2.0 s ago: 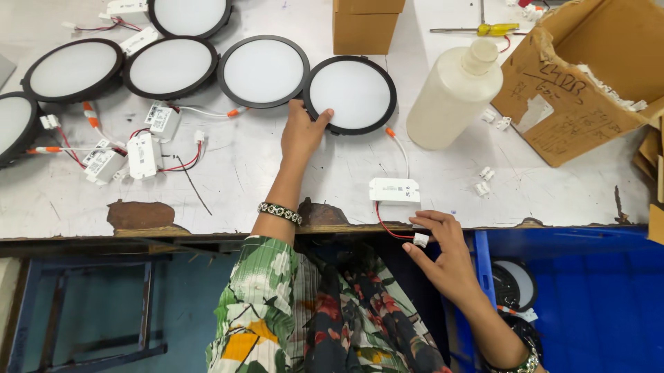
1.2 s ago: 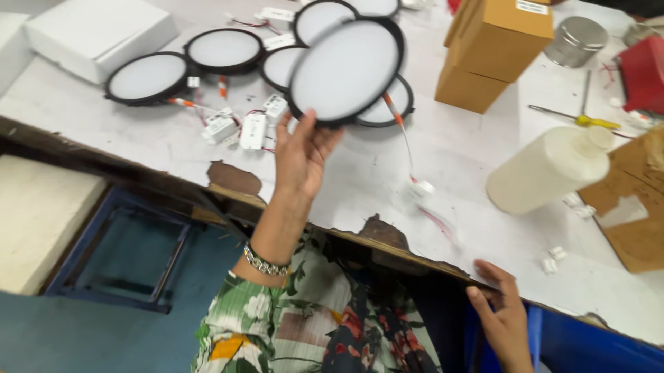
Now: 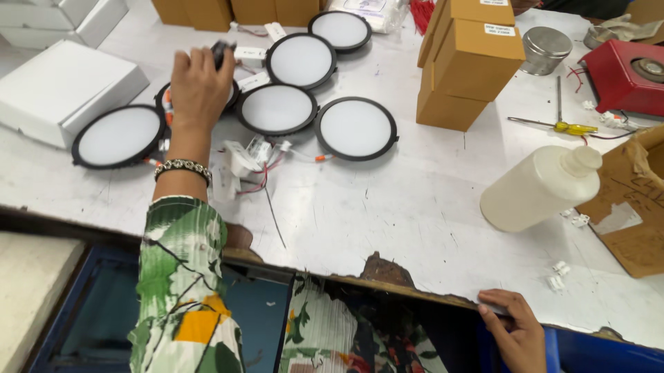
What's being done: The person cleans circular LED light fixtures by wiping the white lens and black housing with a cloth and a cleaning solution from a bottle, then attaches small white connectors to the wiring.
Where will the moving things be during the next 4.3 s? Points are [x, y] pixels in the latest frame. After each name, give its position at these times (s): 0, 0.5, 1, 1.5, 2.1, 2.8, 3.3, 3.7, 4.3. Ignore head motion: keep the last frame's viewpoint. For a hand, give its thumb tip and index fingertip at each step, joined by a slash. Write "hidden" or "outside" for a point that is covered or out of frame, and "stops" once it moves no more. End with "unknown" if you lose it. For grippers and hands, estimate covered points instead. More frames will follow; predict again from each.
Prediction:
round black LED light with white driver: [217, 56] [234, 63] hidden hidden hidden hidden hidden [285, 109] [285, 109]
round black LED light with white driver: hidden hidden hidden outside outside outside [488, 182] [453, 179] [460, 181]
small white wire connector: [555, 283] [555, 283] [555, 283] [555, 283] [555, 283] [555, 283] [555, 283] [555, 283] [572, 272]
left hand: [212, 67]/[217, 52] [219, 103]/[217, 85] [436, 223]/[445, 221] [574, 358]/[591, 345] [564, 335]/[572, 331] [608, 365]/[618, 331] [499, 323]/[504, 309] [466, 300]/[460, 265] [449, 299]/[429, 264]
right hand: [482, 308]/[480, 295] [490, 296]/[488, 288] outside outside outside outside [518, 194]/[496, 187] [485, 201]/[475, 193] [556, 266]/[579, 252]

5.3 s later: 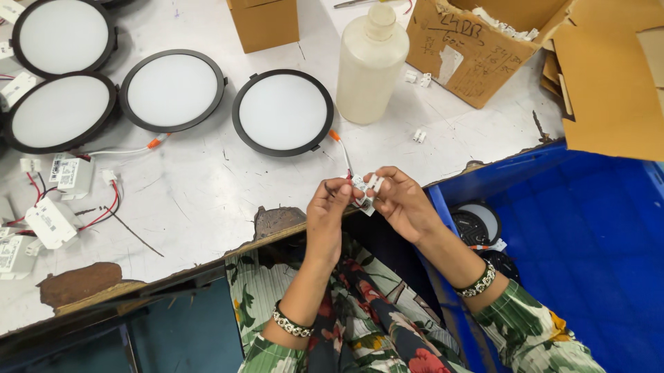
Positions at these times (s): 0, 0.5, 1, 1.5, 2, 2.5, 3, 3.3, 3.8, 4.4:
small white wire connector: [375, 183] [386, 192] [398, 198] [393, 191] [377, 199] [373, 200] [377, 189] [380, 192] [375, 214] [372, 216]
left hand: [348, 187]/[352, 186] [359, 200]/[360, 201] [368, 207]/[365, 204] [358, 205]/[355, 202] [360, 208]/[357, 207] [363, 209]/[356, 209] [344, 201]/[346, 188] [333, 206]/[331, 200] [349, 213]/[355, 208] [346, 208]/[353, 206]
right hand: [385, 181]/[377, 176] [381, 195]/[374, 194] [378, 201]/[376, 204] [393, 185]/[372, 178] [376, 203]/[371, 191] [373, 206]/[367, 195] [375, 194]/[371, 179] [385, 191]/[375, 187] [377, 206]/[368, 206] [375, 209]/[365, 210]

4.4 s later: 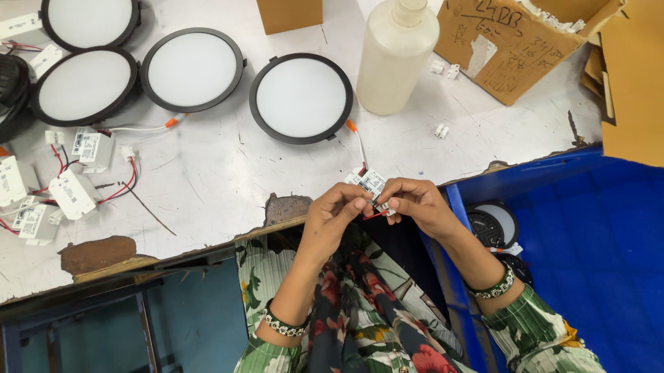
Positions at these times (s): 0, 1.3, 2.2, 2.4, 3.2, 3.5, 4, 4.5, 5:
small white wire connector: [388, 209] [392, 194] [347, 179] [337, 175] stops
off-white cloth: hidden hidden hidden hidden outside [315, 100] [296, 114] [286, 114] [300, 74]
left hand: [362, 200]/[369, 198] [372, 204]/[369, 200] [353, 187]/[346, 177] [304, 165]/[302, 158] [303, 158]/[301, 154] [270, 123]/[252, 114] [277, 118]/[259, 104] [277, 118]/[263, 101] [279, 119]/[267, 106]
right hand: [391, 202]/[381, 202] [393, 198]/[390, 186] [414, 166]/[419, 153] [537, 24]/[545, 24] outside [358, 92]/[338, 72] [312, 86]/[313, 63] [301, 117]/[279, 91] [315, 96]/[295, 68]

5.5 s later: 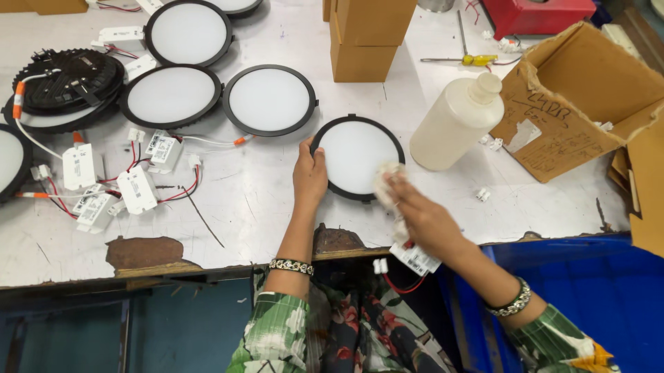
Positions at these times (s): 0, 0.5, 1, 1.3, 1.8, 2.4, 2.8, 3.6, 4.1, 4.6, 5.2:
round black LED light with white driver: [357, 157] [362, 174] [361, 172] [362, 171] [362, 174] [367, 173] [367, 181] [381, 187] [348, 248] outside [152, 79]
off-white cloth: [390, 189] [333, 174] [341, 137] [329, 149] [377, 200] [336, 152] [390, 159] [416, 173] [436, 174] [421, 181] [419, 181]
left hand: [319, 149]/[315, 139] [302, 141]/[320, 144] [302, 142]/[299, 135] [301, 142]/[295, 132] [318, 143]/[317, 139] [314, 141]/[310, 133] [331, 152]/[329, 143] [370, 207]/[341, 192] [284, 283]/[288, 251] outside [143, 109]/[147, 69]
right hand: [405, 209]/[386, 189] [343, 178]/[321, 158] [350, 154]/[340, 139] [348, 178]/[334, 161] [399, 227]/[382, 217] [354, 176]/[332, 156] [406, 174]/[388, 146] [423, 175]/[414, 160] [441, 175]/[442, 162] [433, 182]/[427, 170] [427, 180]/[421, 169]

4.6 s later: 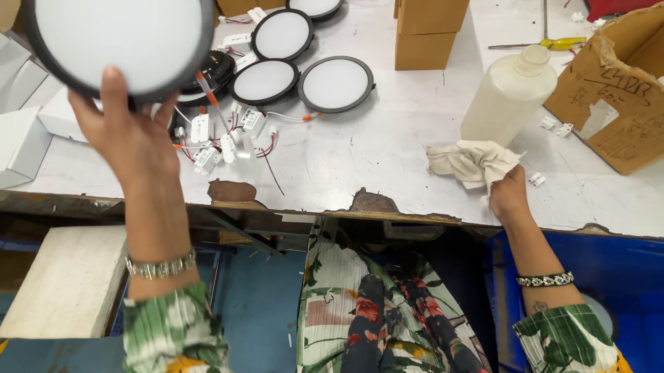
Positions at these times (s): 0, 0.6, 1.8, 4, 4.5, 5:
round black LED light with white driver: [119, 31] [252, 68] [304, 72] stops
off-white cloth: [472, 163] [469, 161] [537, 165] hidden hidden hidden
left hand: [121, 77]/[87, 65] [243, 95]/[249, 64] [323, 125]/[312, 108] unknown
right hand: [484, 163]/[478, 152] [479, 162]/[473, 151] [557, 170]/[549, 160] outside outside outside

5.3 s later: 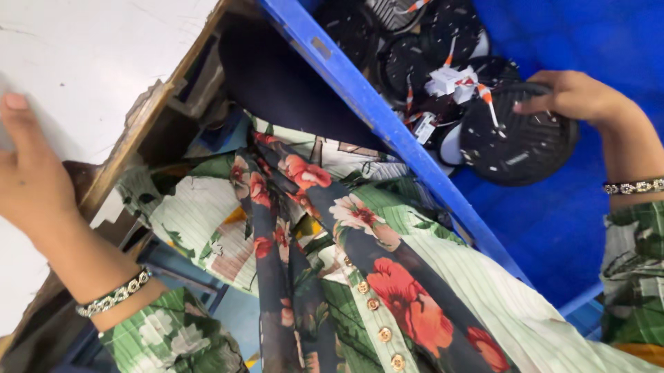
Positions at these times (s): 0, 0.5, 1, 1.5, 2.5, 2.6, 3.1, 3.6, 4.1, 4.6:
round black LED light with white driver: [517, 135] [561, 98] [537, 92] [422, 85] [194, 278] [183, 318] [70, 235] outside outside outside
left hand: [17, 107]/[44, 136] [153, 103]/[125, 77] [102, 135]/[83, 119] [73, 150]/[63, 142] [193, 192]/[141, 138] [187, 244]/[153, 199] [86, 262]/[55, 216] outside outside [59, 249]/[37, 234]
right hand: [520, 114]/[523, 96] [557, 87]/[516, 71] [541, 80]/[507, 66] [445, 96]/[432, 95] [212, 184]/[181, 195] [205, 208]/[180, 216] [221, 172]/[168, 178] [215, 208]/[186, 182] [216, 207]/[179, 179] outside

